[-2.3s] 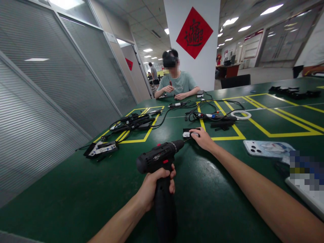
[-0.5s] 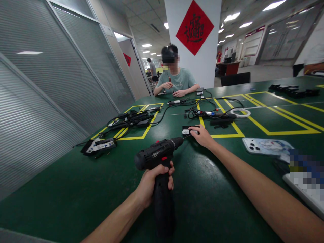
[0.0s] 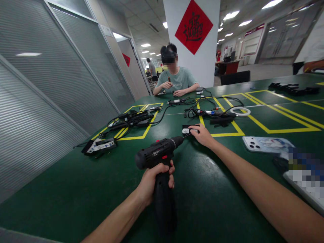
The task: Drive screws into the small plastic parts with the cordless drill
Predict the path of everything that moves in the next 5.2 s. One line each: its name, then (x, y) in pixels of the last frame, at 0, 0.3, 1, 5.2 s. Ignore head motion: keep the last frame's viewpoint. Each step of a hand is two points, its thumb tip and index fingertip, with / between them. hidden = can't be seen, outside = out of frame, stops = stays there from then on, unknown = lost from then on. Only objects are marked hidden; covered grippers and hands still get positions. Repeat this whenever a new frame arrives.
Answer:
black cordless drill: (159, 168) (160, 168) (160, 168) (192, 195)
small black and white plastic part: (188, 130) (189, 130) (189, 130) (194, 134)
left hand: (168, 167)/(173, 165) (168, 167)/(173, 165) (168, 167)/(174, 163) (190, 146)/(194, 133)
right hand: (192, 130)/(189, 127) (192, 130)/(189, 128) (192, 130)/(189, 128) (199, 131)/(195, 128)

